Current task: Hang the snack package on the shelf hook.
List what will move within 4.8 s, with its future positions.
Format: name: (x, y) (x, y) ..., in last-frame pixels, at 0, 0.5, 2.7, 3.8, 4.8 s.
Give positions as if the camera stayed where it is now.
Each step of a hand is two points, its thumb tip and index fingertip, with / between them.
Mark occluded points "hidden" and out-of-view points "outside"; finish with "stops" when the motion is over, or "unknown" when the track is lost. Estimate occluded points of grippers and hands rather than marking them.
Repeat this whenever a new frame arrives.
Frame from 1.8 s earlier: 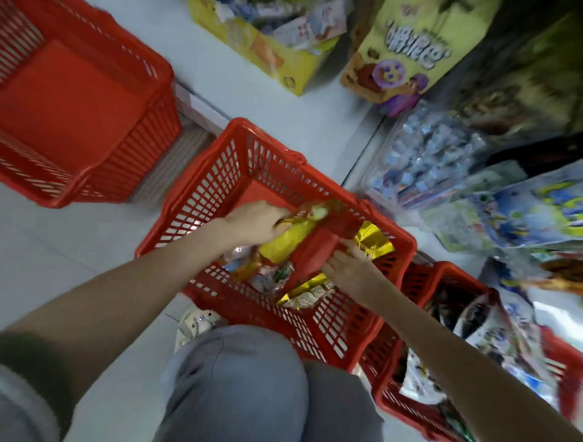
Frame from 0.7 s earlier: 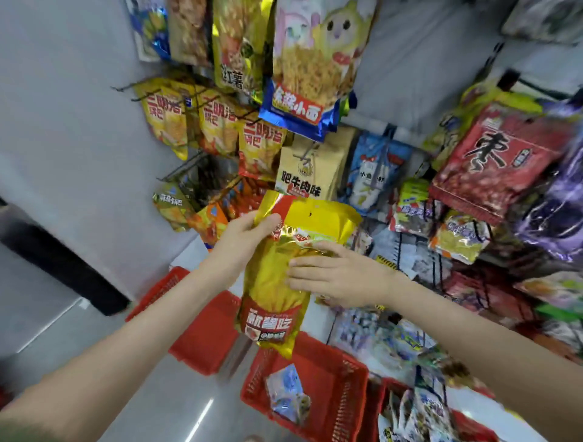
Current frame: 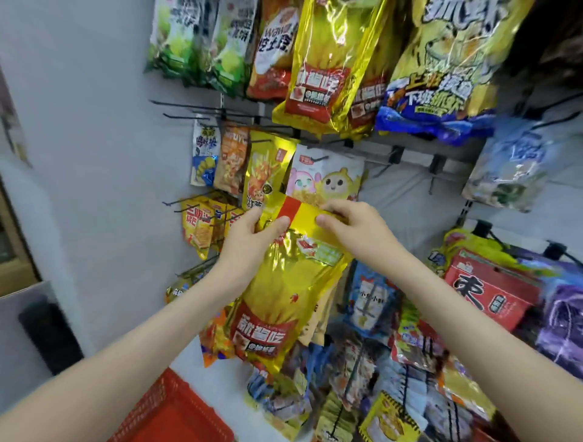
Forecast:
gold snack bag with red label: (284, 284) (298, 116) (317, 47) (304, 52) (300, 92)
gold snack bag with red label: hidden hidden (309, 108) (298, 105) outside
left hand: (292, 206)/(280, 206) (297, 11)/(290, 46) (326, 21)/(337, 18) (317, 1)/outside (322, 31)/outside
right hand: (316, 214)/(310, 218) (329, 22)/(331, 18) outside (315, 9)/outside (341, 50)/(350, 16)

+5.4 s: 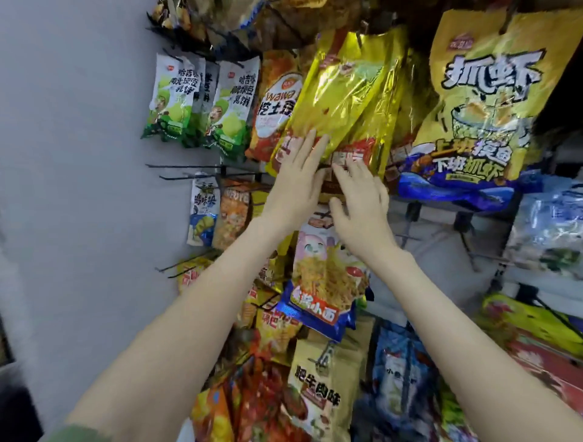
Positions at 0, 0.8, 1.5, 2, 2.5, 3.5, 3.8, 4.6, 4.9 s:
gold snack bag with red label: (236, 430) outside outside outside outside (261, 267) (293, 197) (329, 133) (331, 138)
left hand: (321, 172)/(323, 142) outside outside outside outside (242, 258)/(246, 257) (264, 171)/(273, 178) (314, 93)/(310, 86) (328, 48)/(330, 18)
right hand: (335, 196)/(336, 161) outside outside outside outside (291, 256)/(284, 251) (327, 178)/(317, 179) (369, 49)/(351, 39) (376, 33)/(354, 15)

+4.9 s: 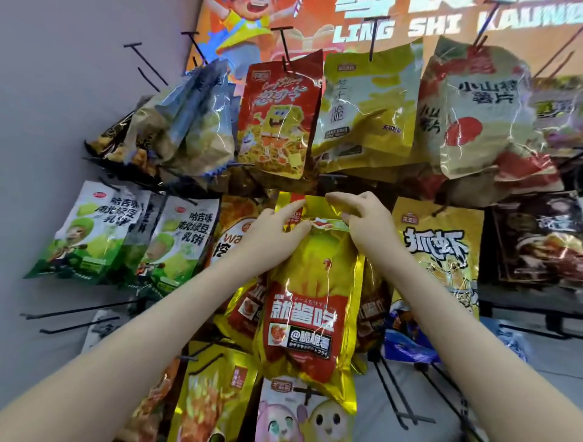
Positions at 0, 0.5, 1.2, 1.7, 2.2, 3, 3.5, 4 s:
gold snack bag with red label: (312, 293) (301, 286) (303, 286) (307, 287) (316, 285) (328, 284) (329, 282) (328, 279)
left hand: (310, 215)/(306, 189) (306, 215)/(300, 188) (311, 209)/(304, 187) (313, 217)/(306, 197) (316, 217)/(304, 200) (325, 274)/(295, 237) (323, 273)/(292, 244) (326, 264)/(296, 262)
right hand: (347, 206)/(327, 189) (346, 206)/(327, 184) (346, 204)/(332, 184) (339, 214)/(333, 200) (318, 248)/(354, 212) (330, 251)/(364, 219) (354, 269)/(374, 237) (342, 306)/(355, 271)

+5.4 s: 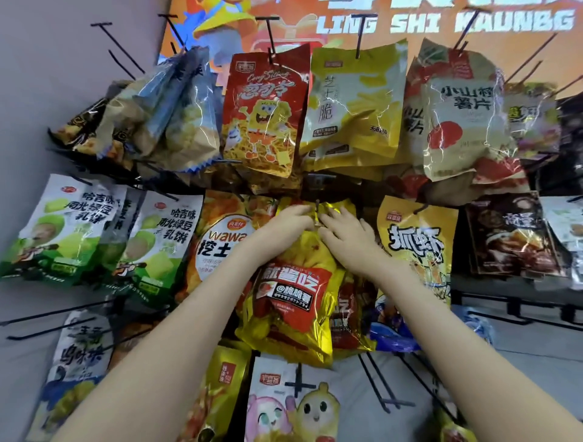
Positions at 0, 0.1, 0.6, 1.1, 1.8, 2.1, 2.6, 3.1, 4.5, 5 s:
gold snack bag with red label: (296, 281) (293, 284) (296, 286) (306, 268) hidden hidden hidden hidden hidden hidden
left hand: (313, 227)/(316, 219) (310, 230)/(313, 213) (316, 223)/(315, 212) (355, 296)/(347, 266) unknown
right hand: (321, 224)/(318, 209) (319, 225)/(315, 210) (323, 229)/(317, 216) (363, 291)/(352, 267) unknown

